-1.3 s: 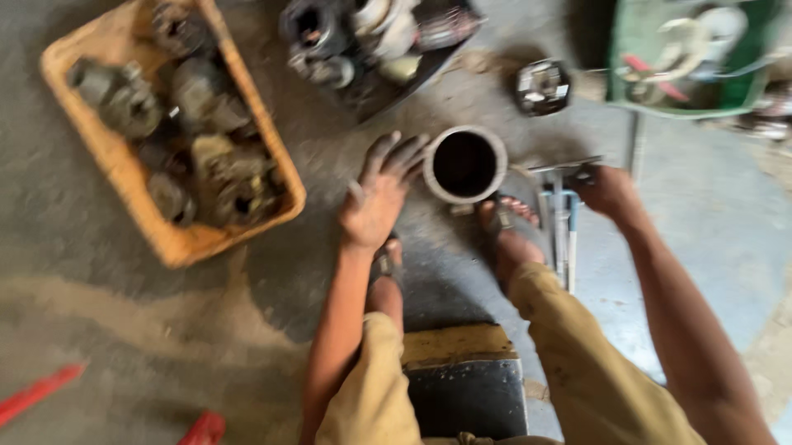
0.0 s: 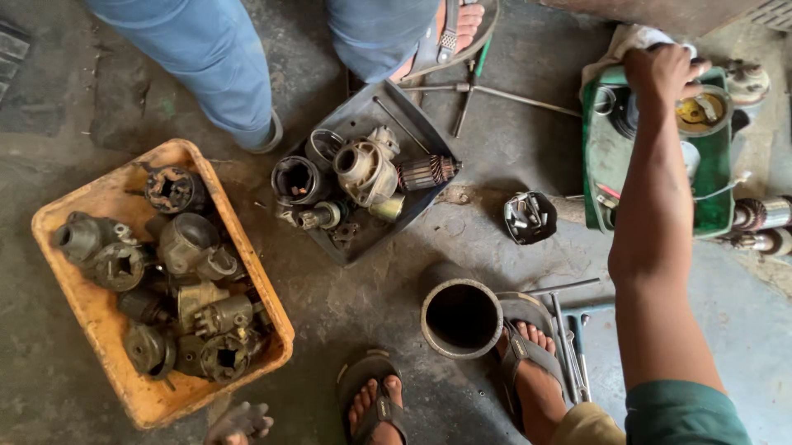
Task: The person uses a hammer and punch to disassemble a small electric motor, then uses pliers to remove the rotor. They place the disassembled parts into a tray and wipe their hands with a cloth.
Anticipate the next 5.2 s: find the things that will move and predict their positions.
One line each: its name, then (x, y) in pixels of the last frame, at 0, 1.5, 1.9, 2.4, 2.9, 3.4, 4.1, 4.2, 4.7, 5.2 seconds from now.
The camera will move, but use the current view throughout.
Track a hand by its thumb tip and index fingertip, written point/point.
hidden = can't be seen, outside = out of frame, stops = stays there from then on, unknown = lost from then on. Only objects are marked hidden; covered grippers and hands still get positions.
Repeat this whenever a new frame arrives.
white cloth with orange-brown spots: (629, 44) outside outside outside outside outside outside outside outside outside
left hand: (236, 407)/(249, 378) outside/(321, 396) outside/(595, 437) outside outside outside outside outside outside outside
right hand: (629, 43)/(663, 39) outside/(500, 420) outside/(620, 429) outside/(588, 380) outside outside outside outside outside outside

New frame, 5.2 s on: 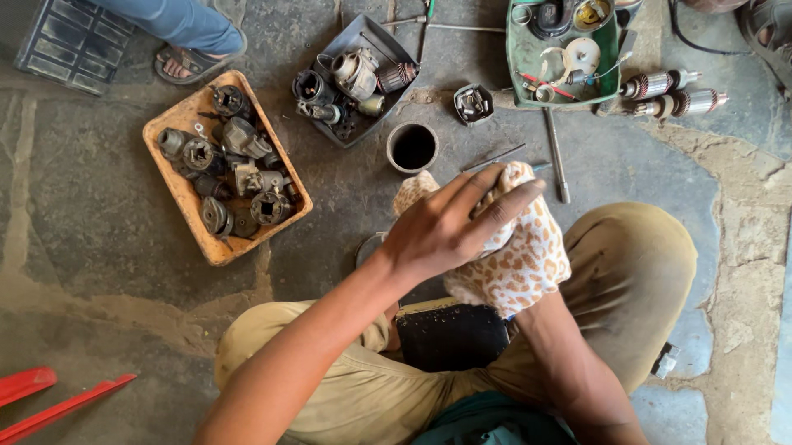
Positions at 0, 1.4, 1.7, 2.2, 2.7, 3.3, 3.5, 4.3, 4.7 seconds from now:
white cloth with orange-brown spots: (514, 247) (472, 201) (472, 219) (490, 219) (460, 187) (480, 198) (482, 184) (483, 210) (477, 191)
left hand: (493, 209)/(531, 187) (479, 226)/(520, 282) (478, 229)/(514, 327) (434, 204)/(476, 308) (500, 225)/(539, 245) (524, 220)/(574, 264) (500, 198)/(547, 227) (502, 213)/(536, 197) (506, 186)/(565, 220)
right hand: (472, 195)/(481, 176) (435, 208)/(442, 187) (448, 200)/(455, 179) (471, 185)/(482, 160) (488, 191)/(502, 171) (466, 178)/(484, 161) (500, 185)/(523, 173) (477, 190)/(496, 191) (489, 165)/(523, 249)

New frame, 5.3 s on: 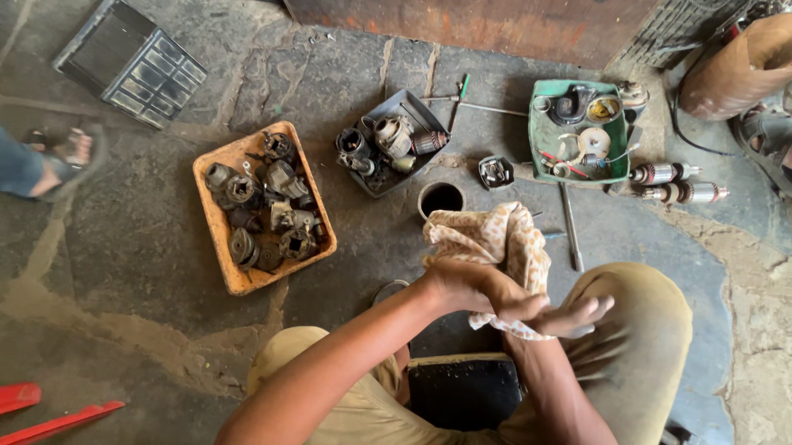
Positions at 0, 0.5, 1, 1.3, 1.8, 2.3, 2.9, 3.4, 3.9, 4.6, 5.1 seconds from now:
white cloth with orange-brown spots: (497, 245) (535, 270) (536, 279) (514, 308) (502, 310) (529, 271) (520, 280) (510, 287) (513, 287) (518, 293) (545, 285)
left hand: (541, 268)/(582, 312) (513, 278)/(541, 361) (498, 277)/(530, 367) (490, 279)/(517, 353) (500, 314)/(535, 379) (416, 248)/(451, 145) (447, 280)/(471, 189) (450, 321)/(463, 235) (449, 351)/(478, 252) (424, 320)/(435, 241) (467, 352)/(489, 263)
right hand: (529, 281)/(558, 296) (513, 225)/(526, 206) (495, 254)/(507, 229) (487, 287)/(495, 259) (461, 303)/(464, 274) (487, 256)/(493, 224) (487, 250)/(493, 217) (476, 257)/(482, 235) (468, 273)/(489, 243) (476, 269)/(479, 240) (507, 264)/(520, 247)

